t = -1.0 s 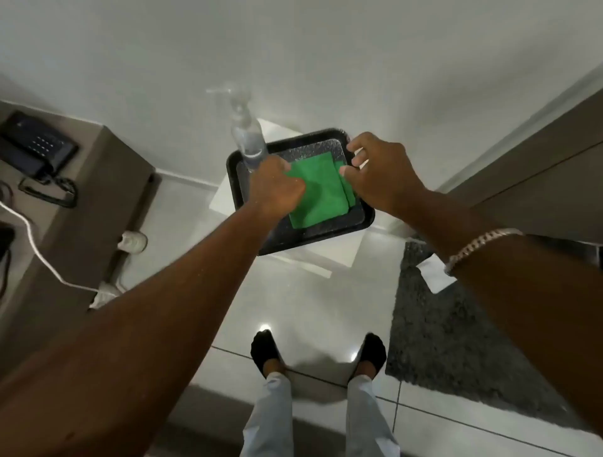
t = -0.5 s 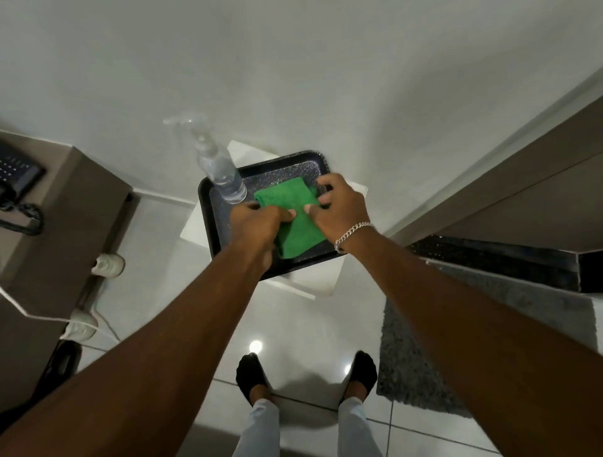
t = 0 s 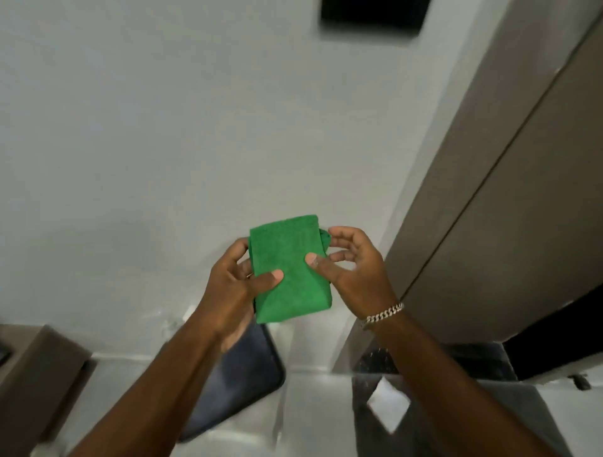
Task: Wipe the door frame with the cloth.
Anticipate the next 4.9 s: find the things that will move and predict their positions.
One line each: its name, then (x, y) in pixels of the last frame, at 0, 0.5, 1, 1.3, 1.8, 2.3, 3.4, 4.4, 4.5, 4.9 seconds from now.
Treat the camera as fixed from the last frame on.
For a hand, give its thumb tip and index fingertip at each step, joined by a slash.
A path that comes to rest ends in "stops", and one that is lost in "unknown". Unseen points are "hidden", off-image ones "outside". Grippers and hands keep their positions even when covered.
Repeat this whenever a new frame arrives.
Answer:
folded green cloth: (289, 268) outside outside outside (542, 40) outside outside hidden hidden hidden
left hand: (282, 276)/(275, 243) (553, 38)/outside outside outside unknown
right hand: (311, 257)/(328, 233) outside outside (476, 3)/outside (477, 48)/outside outside unknown

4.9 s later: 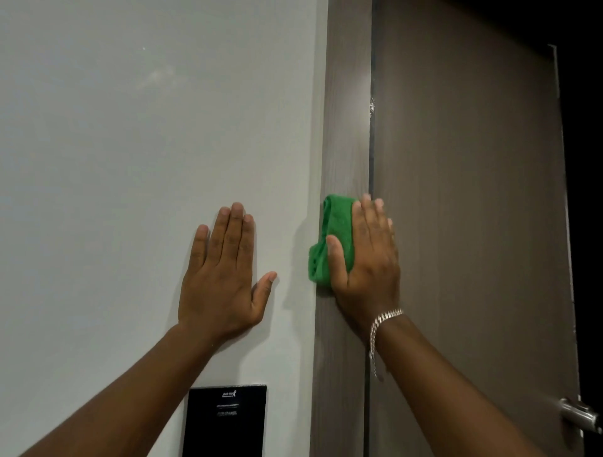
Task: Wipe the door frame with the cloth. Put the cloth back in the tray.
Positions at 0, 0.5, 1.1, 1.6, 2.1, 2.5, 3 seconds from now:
folded green cloth: (345, 240) (341, 249) (334, 295) (341, 419) outside outside outside
left hand: (268, 267)/(242, 213) (268, 248)/(241, 194) (268, 261)/(245, 209) (317, 439)/(313, 387) outside outside unknown
right hand: (332, 232)/(359, 198) (325, 249)/(350, 206) (316, 304)/(340, 255) outside/(336, 378) outside/(330, 443) outside outside

